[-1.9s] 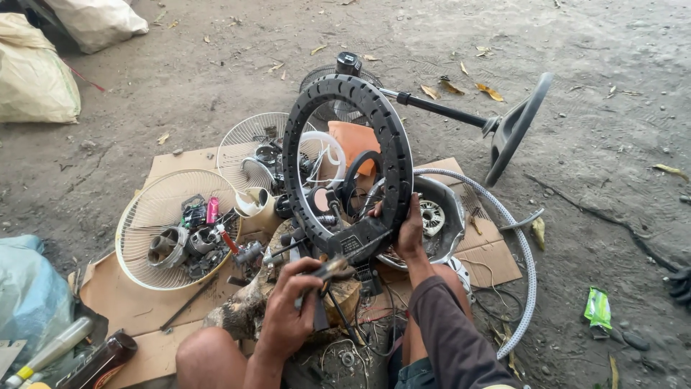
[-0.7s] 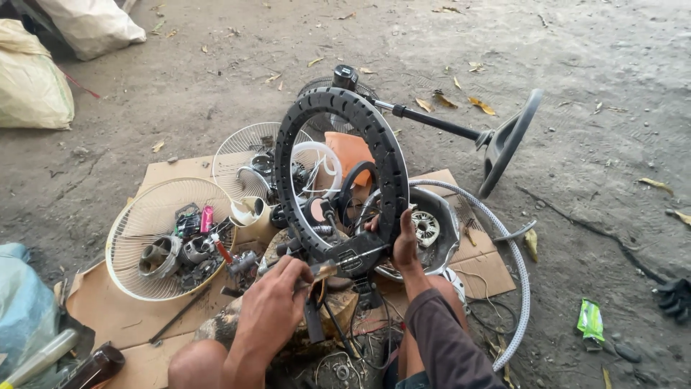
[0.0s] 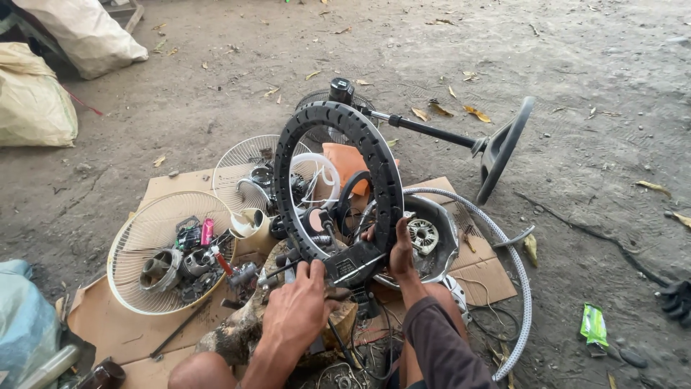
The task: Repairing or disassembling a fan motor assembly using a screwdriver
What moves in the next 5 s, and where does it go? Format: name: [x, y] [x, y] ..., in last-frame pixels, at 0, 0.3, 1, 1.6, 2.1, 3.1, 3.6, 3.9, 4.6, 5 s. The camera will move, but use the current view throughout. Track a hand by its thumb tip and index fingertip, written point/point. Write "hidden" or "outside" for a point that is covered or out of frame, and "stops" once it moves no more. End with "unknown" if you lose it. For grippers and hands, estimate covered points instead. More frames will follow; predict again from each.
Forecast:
black plastic ring housing: [338, 191] [335, 191] [335, 192] [336, 190] [334, 189] [332, 187] [334, 186] [334, 184] [328, 182] [330, 180]
screwdriver: [328, 286] [327, 286] [333, 285] [335, 279] [326, 287] [326, 290] [317, 296] [320, 292] [322, 290] [327, 294]
left hand: [340, 306]/[313, 274] [334, 279]/[315, 298] [342, 290]/[322, 271] [355, 289]/[337, 270] [355, 277]/[344, 276] [351, 277]/[350, 271] [353, 274]/[352, 271] [357, 272]/[361, 268] [362, 264]/[363, 266] [364, 260]/[365, 258]
right hand: [407, 218]/[376, 213] [406, 219]/[375, 217] [404, 219]/[375, 219] [404, 217]/[373, 220] [404, 219]/[372, 213] [410, 214]/[364, 231] stops

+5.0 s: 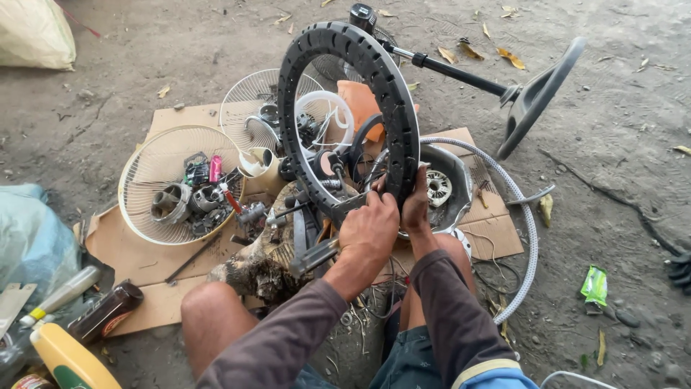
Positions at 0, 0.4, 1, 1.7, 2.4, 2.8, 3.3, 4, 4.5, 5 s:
black plastic ring housing: [349, 122] [346, 127] [345, 129] [354, 128] [359, 135] [365, 140] [363, 141] [362, 135] [358, 134] [350, 133]
screwdriver: [339, 243] [329, 234] [324, 239] [352, 226] [346, 246] [330, 244] [336, 231] [339, 225] [351, 217] [348, 221]
left hand: [380, 211]/[381, 209] [377, 214]/[378, 220] [372, 219]/[367, 221] [385, 205]/[379, 199] [350, 263]/[337, 247] [319, 262]/[323, 234] [338, 232]/[352, 216] [333, 227]/[355, 213] [353, 228]/[358, 220] [345, 227]/[356, 219]
right hand: [434, 164]/[379, 177] [423, 168]/[387, 170] [428, 174]/[379, 174] [386, 182]/[388, 182] [385, 184]/[386, 186] [444, 160]/[407, 153] [443, 164]/[403, 153] [443, 161]/[400, 150] [441, 160]/[398, 151] [439, 163]/[395, 154]

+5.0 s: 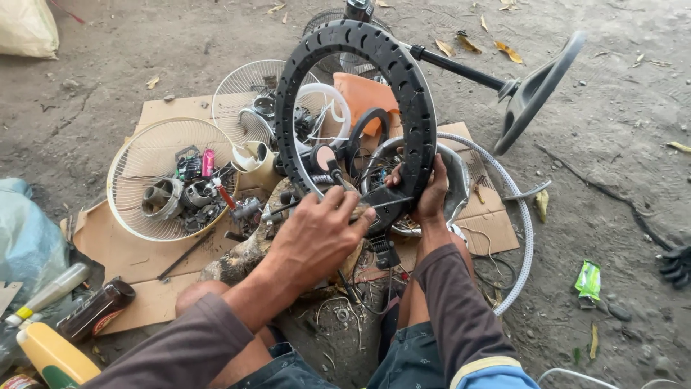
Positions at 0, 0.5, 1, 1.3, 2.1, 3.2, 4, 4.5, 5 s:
left hand: [351, 219]/[362, 212] [356, 228]/[355, 218] [356, 222]/[363, 215] [348, 228]/[349, 213] [358, 222]/[362, 195] [356, 226]/[373, 204] [363, 226]/[376, 214] [345, 247]/[347, 218] [338, 227]/[333, 222]
right hand: [445, 157]/[400, 147] [444, 158]/[399, 149] [444, 158]/[399, 149] [451, 160]/[398, 149] [435, 159]/[409, 155] [437, 166]/[405, 166] [435, 166]/[409, 161] [435, 170]/[410, 158] [441, 170]/[411, 167]

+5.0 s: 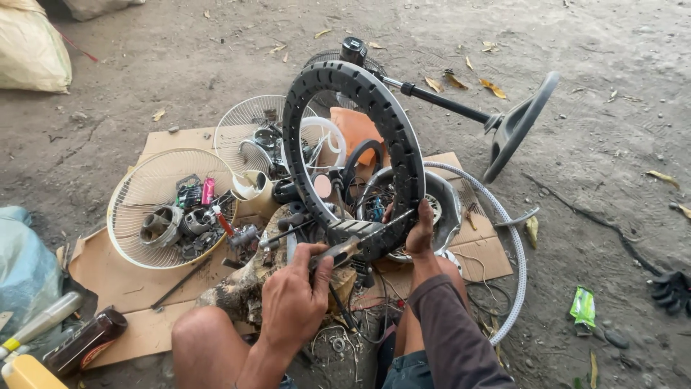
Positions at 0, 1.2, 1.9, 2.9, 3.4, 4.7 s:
screwdriver: [350, 246] [342, 253] [336, 255] stops
left hand: [328, 257]/[323, 252] [319, 273]/[312, 268] [315, 284]/[307, 266] [302, 273]/[298, 255] [307, 269]/[299, 249] [313, 287]/[299, 260]
right hand: [425, 200]/[396, 197] [408, 211]/[388, 209] [403, 213]/[386, 205] [405, 211]/[387, 201] [417, 204]/[384, 204] [413, 203]/[385, 200]

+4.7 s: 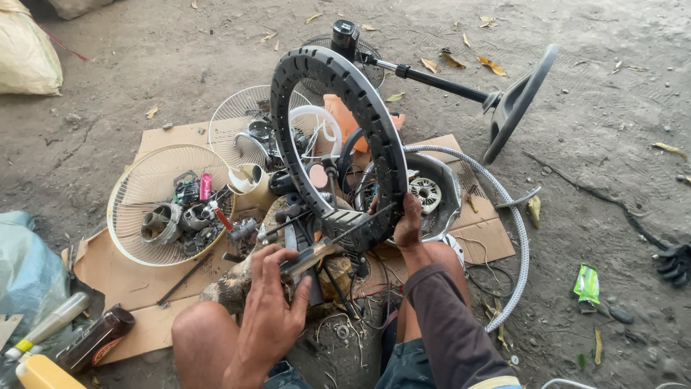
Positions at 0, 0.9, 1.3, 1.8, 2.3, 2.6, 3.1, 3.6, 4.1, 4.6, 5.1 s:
left hand: [308, 283]/[293, 256] [301, 282]/[306, 279] [305, 275]/[301, 264] [307, 276]/[299, 260] [309, 280]/[311, 266] [304, 265]/[301, 261] [316, 267]/[309, 251] [312, 266]/[301, 252] [298, 265]/[294, 254] [301, 269]/[297, 258] [312, 278]/[305, 267]

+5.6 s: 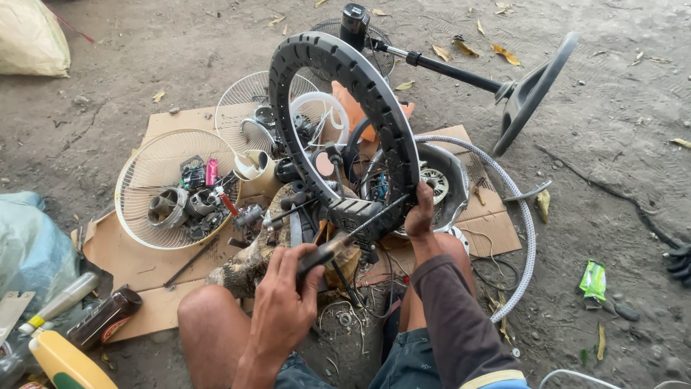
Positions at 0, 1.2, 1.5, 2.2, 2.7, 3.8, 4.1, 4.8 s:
screwdriver: [341, 241] [340, 246] [338, 247] [340, 248] [341, 252] [334, 251] [331, 252] [326, 246]
left hand: [319, 269]/[313, 250] [313, 262]/[314, 253] [322, 273]/[314, 256] [310, 258]/[315, 254] [333, 265]/[317, 242] [321, 253]/[318, 256] stops
right hand: [420, 183]/[399, 177] [422, 185]/[402, 187] [422, 184]/[401, 178] [421, 186]/[405, 191] [420, 185]/[402, 189] [421, 185]/[406, 178] [420, 180]/[406, 180] [415, 185]/[402, 176]

